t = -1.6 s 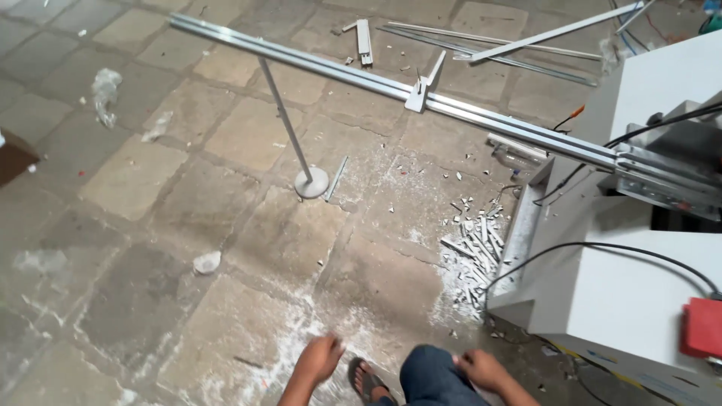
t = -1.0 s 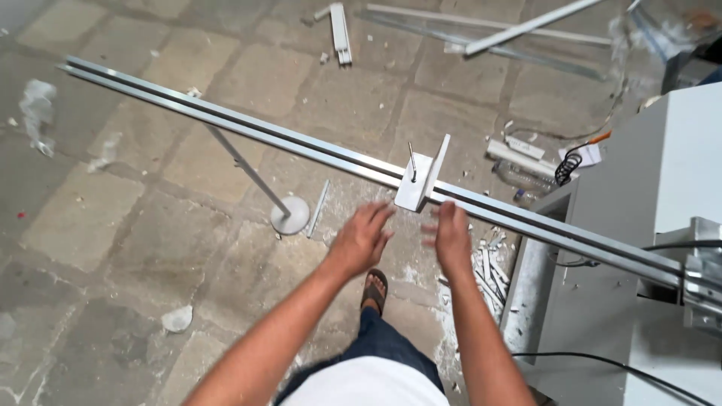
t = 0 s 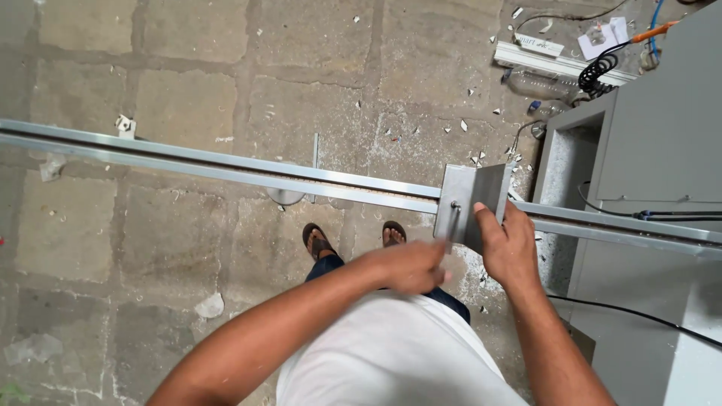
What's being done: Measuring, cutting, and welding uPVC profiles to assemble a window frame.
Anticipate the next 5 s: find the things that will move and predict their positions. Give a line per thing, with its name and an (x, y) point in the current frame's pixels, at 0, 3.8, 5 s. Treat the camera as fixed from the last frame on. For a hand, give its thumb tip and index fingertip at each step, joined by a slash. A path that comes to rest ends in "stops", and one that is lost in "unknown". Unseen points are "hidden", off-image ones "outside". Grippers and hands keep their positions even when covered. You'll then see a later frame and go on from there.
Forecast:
L-shaped metal length stop: (475, 201) (380, 252) (319, 173)
metal hex key: (452, 223) (288, 165) (286, 145)
left hand: (445, 273)/(439, 261) (270, 194)/(293, 127) (302, 159)/(276, 112)
right hand: (482, 207)/(492, 211) (334, 387)/(353, 377) (276, 178)/(301, 173)

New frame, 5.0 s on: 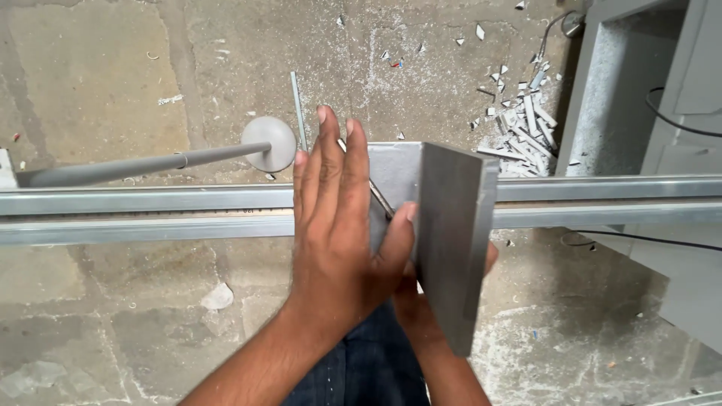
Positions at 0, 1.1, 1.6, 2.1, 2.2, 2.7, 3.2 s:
metal hex key: (378, 195) (377, 232) hidden hidden hidden (379, 227) (382, 217)
left hand: (406, 210)/(348, 129) (405, 239)/(370, 226) (395, 208)/(410, 167) (392, 198)/(430, 107) (406, 202)/(423, 121) (422, 241)/(378, 222) (394, 206)/(395, 175)
right hand: (371, 263)/(397, 227) (408, 251)/(427, 235) (408, 256)/(430, 234) (405, 255)/(433, 225) (405, 255)/(431, 224) (412, 246)/(428, 226) (408, 252)/(427, 225)

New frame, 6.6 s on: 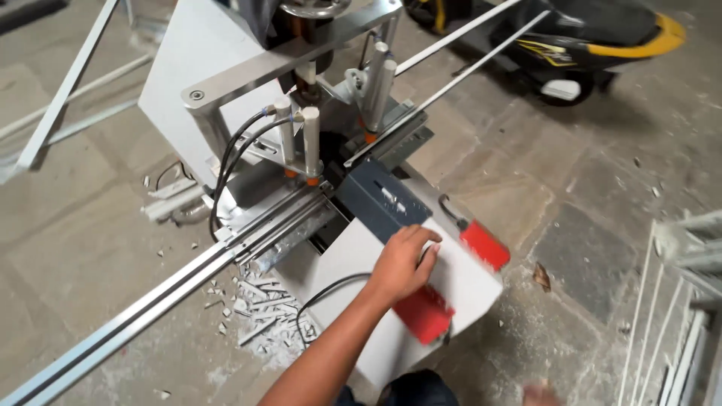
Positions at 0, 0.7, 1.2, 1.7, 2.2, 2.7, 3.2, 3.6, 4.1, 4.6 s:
long white uPVC glazing bead: (451, 85) (450, 56) (465, 69) (545, 96) (251, 275) (68, 306) (31, 331) (64, 322) outside (7, 354)
left hand: (433, 252)/(435, 244) (437, 205)/(436, 195) (444, 209)/(443, 197) (505, 160)/(496, 131) (143, 384)/(130, 362) (83, 347)/(109, 307) (54, 362)/(80, 321) (60, 365)/(83, 326) (57, 369)/(77, 328) (81, 358)/(85, 335)
right hand: (532, 363)/(535, 354) (442, 88)/(445, 83) (442, 96)/(441, 95) (467, 145)/(461, 136) (376, 182)/(355, 170) (283, 202)/(271, 190) (272, 209)/(265, 201) (269, 208)/(265, 202) (269, 211)/(264, 208) (327, 199)/(326, 197)

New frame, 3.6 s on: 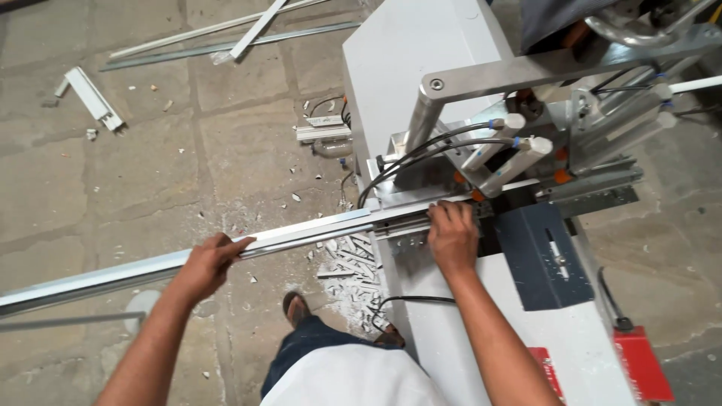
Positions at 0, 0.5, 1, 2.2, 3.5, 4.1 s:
long white uPVC glazing bead: (254, 245) (194, 241) (214, 249) (310, 216) (329, 219) (334, 220)
left hand: (227, 259)/(251, 238) (225, 261)/(247, 237) (240, 260)/(248, 243) (413, 223)/(421, 214) (422, 216)/(424, 210) (445, 215)/(431, 207)
right hand: (433, 216)/(432, 209) (428, 216)/(425, 211) (469, 212)/(469, 210) (488, 297)/(502, 291) (653, 366)/(678, 393) (651, 368)/(677, 401)

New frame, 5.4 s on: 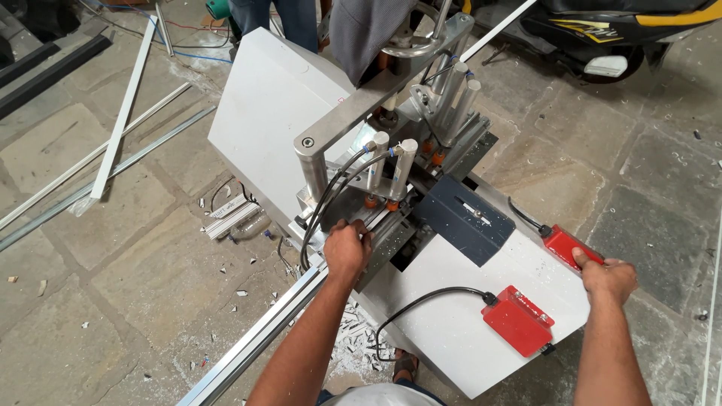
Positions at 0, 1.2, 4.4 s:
right hand: (577, 252)/(606, 264) (577, 252)/(608, 262) outside

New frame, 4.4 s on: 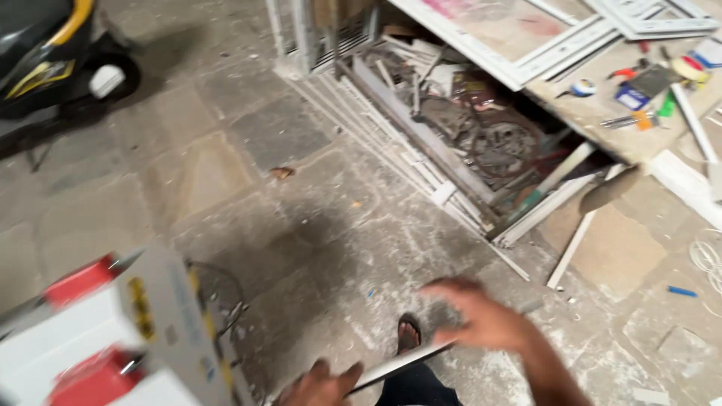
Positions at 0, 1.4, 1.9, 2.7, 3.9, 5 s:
long white uPVC glazing bead: hidden (500, 62) (480, 37) stops
right hand: (435, 329)/(425, 291) (496, 58)/(515, 62) outside outside outside outside

